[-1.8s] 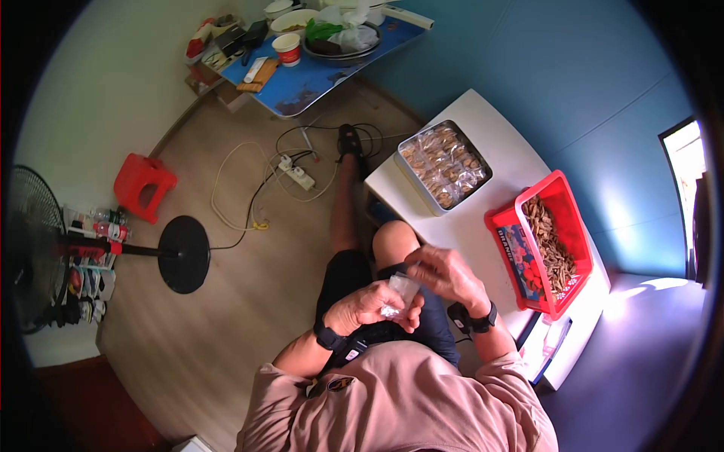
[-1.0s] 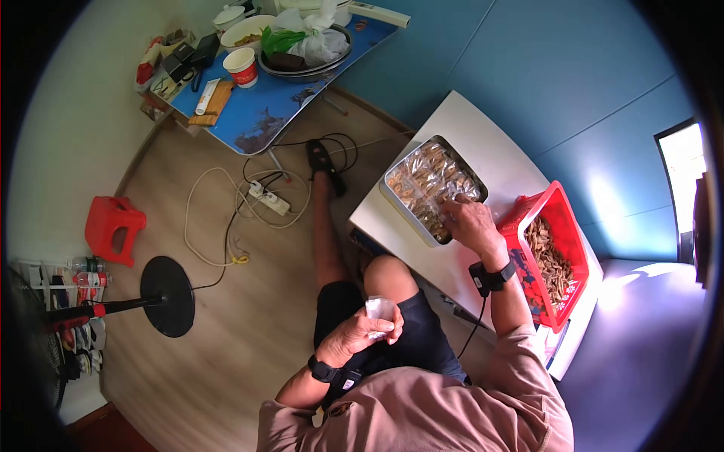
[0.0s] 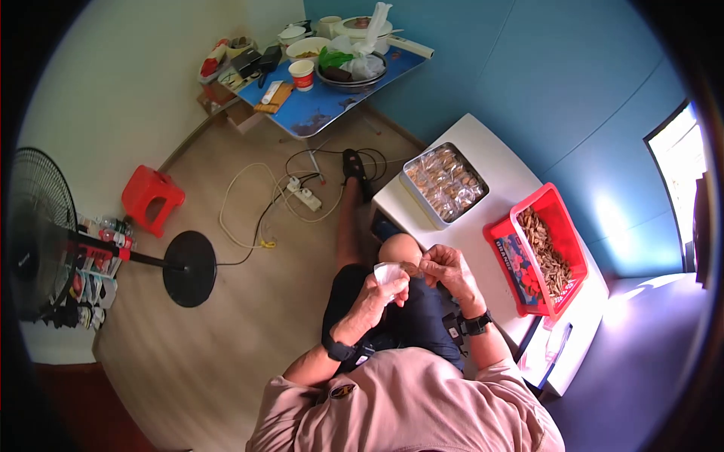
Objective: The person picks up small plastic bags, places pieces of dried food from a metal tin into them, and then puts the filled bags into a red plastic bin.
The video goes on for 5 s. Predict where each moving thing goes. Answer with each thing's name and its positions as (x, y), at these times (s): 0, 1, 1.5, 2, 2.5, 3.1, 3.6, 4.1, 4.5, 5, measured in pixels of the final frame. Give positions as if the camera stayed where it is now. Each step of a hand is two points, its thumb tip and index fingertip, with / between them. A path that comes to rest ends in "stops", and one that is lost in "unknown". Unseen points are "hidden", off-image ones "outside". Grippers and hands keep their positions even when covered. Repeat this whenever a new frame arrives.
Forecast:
bunch of empty clear plastic bags: (388, 278) (406, 286) (399, 288) (394, 284) (403, 289) (398, 298) (395, 295) (416, 288) (468, 265) (535, 227)
small clear zip bag: (412, 269) (418, 286) (414, 282) (415, 286) (417, 295) (408, 301) (405, 296) (430, 294) (487, 273) (550, 239)
left hand: (406, 280)/(406, 281) (426, 294)/(424, 291) (415, 289)/(415, 291) (410, 286)/(413, 291) (428, 298)/(416, 300) (414, 305)/(409, 305) (400, 297)/(394, 293) (423, 293)/(421, 289) (478, 271)/(479, 269) (541, 237)/(543, 235)
right hand: (421, 262)/(421, 264) (424, 281)/(421, 290) (422, 282)/(420, 291) (424, 281)/(420, 290) (417, 290)/(415, 298) (411, 295)/(412, 307) (410, 303)/(411, 300) (437, 292)/(433, 292) (499, 273)/(491, 275) (559, 238)/(557, 243)

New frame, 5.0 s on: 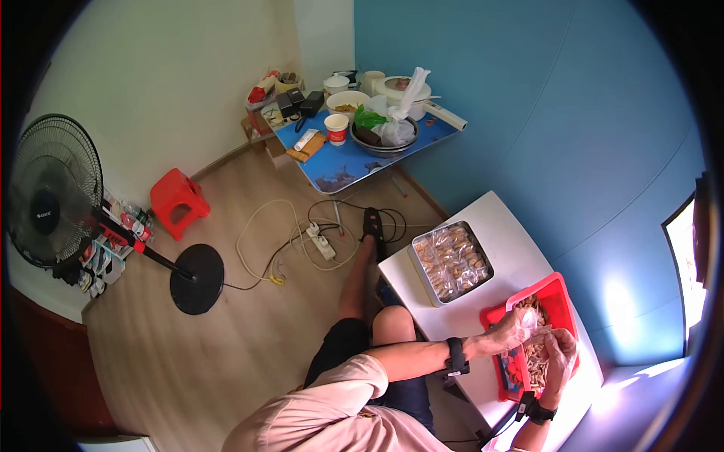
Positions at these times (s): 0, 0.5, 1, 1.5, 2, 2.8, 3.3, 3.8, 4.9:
bunch of empty clear plastic bags: (527, 320) (517, 308) (467, 321) (425, 333) (412, 360) (378, 366) (381, 364) (382, 357) (394, 329)
small clear zip bag: (541, 333) (542, 322) (543, 325) (554, 317) (421, 358) (386, 350) (390, 350) (387, 348) hidden
left hand: (532, 330)/(534, 329) (524, 317)/(525, 316) (485, 322)/(484, 327) (438, 335)/(444, 332) (407, 360)/(424, 348) (390, 357)/(401, 364) (395, 368)/(405, 365) (393, 359)/(403, 362) (394, 343)/(398, 336)
right hand: (550, 333)/(548, 338) (553, 319)/(552, 321) (550, 323)/(550, 323) (570, 316)/(570, 317) (431, 361)/(431, 360) (395, 350)/(394, 343) (391, 347)/(390, 334) (395, 347)/(394, 341) (457, 287)/(470, 282)

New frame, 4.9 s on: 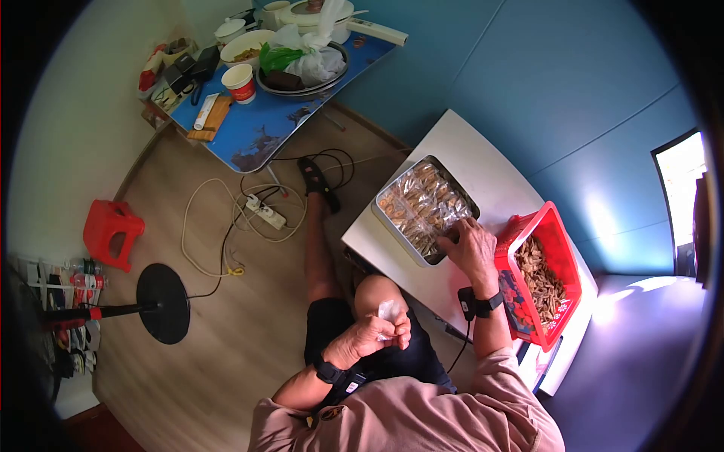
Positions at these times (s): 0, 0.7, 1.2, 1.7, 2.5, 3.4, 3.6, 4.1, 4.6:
bunch of empty clear plastic bags: (387, 318) (380, 311) (380, 346) (394, 367) (403, 359) (539, 278) (521, 279) (455, 300) (444, 308)
small clear zip bag: (446, 235) (455, 247) (401, 346) (409, 362) (416, 362) (558, 291) (561, 271) (556, 257) (551, 245)
left hand: (393, 334)/(394, 325) (401, 323)/(400, 321) (412, 357)/(397, 348) (421, 379)/(402, 366) (408, 362)/(404, 359) (544, 290)/(546, 285) (530, 288)/(535, 270) (466, 311)/(466, 303) (459, 329)/(462, 311)
right hand: (443, 241)/(456, 231) (463, 246)/(460, 251) (405, 346)/(405, 348) (411, 366)/(413, 365) (419, 371)/(418, 371) (573, 281)/(568, 288) (570, 261)/(567, 265) (545, 238)/(547, 242) (557, 240)/(557, 244)

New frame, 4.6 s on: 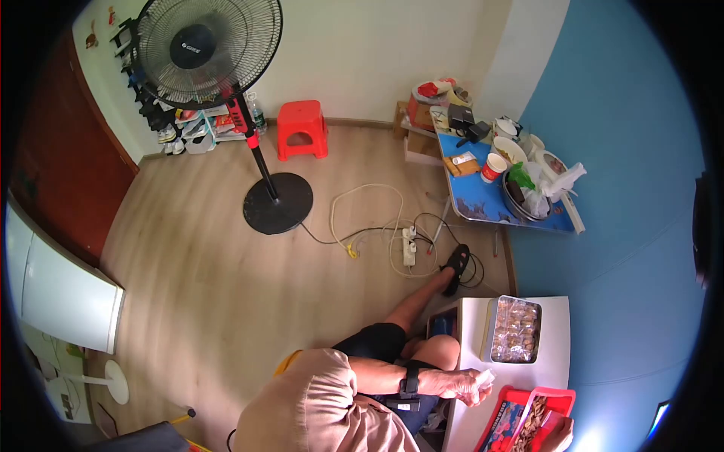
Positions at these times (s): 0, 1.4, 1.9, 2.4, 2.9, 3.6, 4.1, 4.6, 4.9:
bunch of empty clear plastic bags: (482, 382) (422, 387) (435, 363) (438, 344) (439, 343) (439, 340) (466, 340) (439, 349) (432, 371)
small clear zip bag: (551, 420) (438, 372) hidden hidden hidden hidden hidden hidden hidden
small clear zip bag: hidden hidden hidden hidden (522, 347) (526, 344) (506, 349) (449, 368) (439, 385)
left hand: (477, 403)/(488, 393) (433, 388)/(438, 396) (435, 371)/(438, 375) (436, 351)/(438, 353) (439, 349)/(438, 352) (442, 346)/(438, 351) (478, 348)/(476, 355) (453, 364)/(449, 369) (442, 390)/(432, 388)
right hand: (557, 419)/(554, 423) (438, 384)/(440, 377) (521, 355)/(527, 350) (516, 358)/(520, 355) (521, 352)/(523, 351) (530, 351)/(531, 349) (519, 358)/(518, 358) (475, 383)/(476, 382) (440, 393)/(441, 388)

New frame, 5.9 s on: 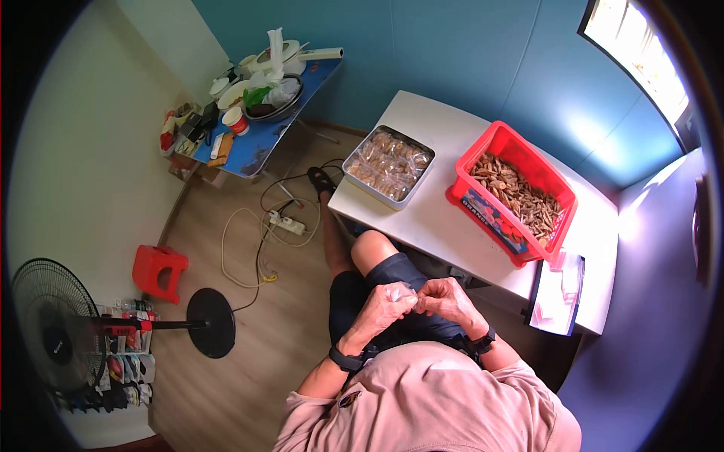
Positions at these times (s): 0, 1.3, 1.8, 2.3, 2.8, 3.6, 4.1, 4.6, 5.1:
bunch of empty clear plastic bags: (397, 295) (407, 264) (461, 204) (411, 241) (394, 254) (345, 329) (350, 302) (346, 279) (319, 255)
small clear zip bag: (415, 299) (439, 269) (520, 158) (509, 164) (496, 172) (339, 311) hidden hidden hidden
small clear zip bag: hidden hidden hidden hidden hidden hidden hidden (414, 157) (386, 173)
left hand: (417, 298)/(414, 304) (428, 267)/(429, 260) (474, 197)/(476, 198) (421, 238)/(427, 237) (403, 252)/(415, 246) (349, 315)/(361, 318) (357, 313)/(373, 291) (352, 288)/(367, 271) (338, 248)/(343, 251)
right hand: (419, 302)/(420, 304) (452, 256)/(450, 264) (531, 155)/(532, 158) (516, 146)/(520, 149) (503, 157)/(502, 159) (348, 312)/(338, 305) (391, 198)/(384, 190) (418, 160)/(412, 155) (395, 176)/(394, 172)

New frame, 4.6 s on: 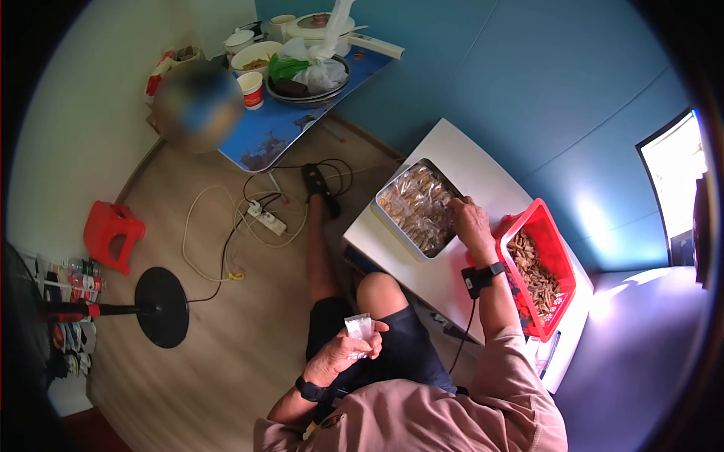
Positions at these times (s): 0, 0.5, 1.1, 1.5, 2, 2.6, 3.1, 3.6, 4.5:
bunch of empty clear plastic bags: (360, 334) (348, 318) (386, 365) (375, 353) (378, 354) (370, 337) (416, 327) (524, 279) (462, 291)
small clear zip bag: (451, 208) (440, 234) (407, 368) (397, 354) (395, 352) (390, 345) (445, 331) (552, 278) hidden
left hand: (368, 347)/(384, 329) (376, 316)/(377, 317) (397, 364)/(393, 360) (395, 358)/(392, 361) (406, 358)/(394, 363) (385, 340)/(384, 338) (433, 331)/(430, 327) (541, 294)/(540, 291) (479, 291)/(477, 296)
right hand: (455, 213)/(450, 204) (448, 241)/(449, 236) (411, 363)/(408, 357) (407, 365)/(407, 355) (397, 349)/(396, 355) (401, 348)/(400, 345) (458, 319)/(455, 318) (545, 274)/(562, 244) (532, 253)/(546, 235)

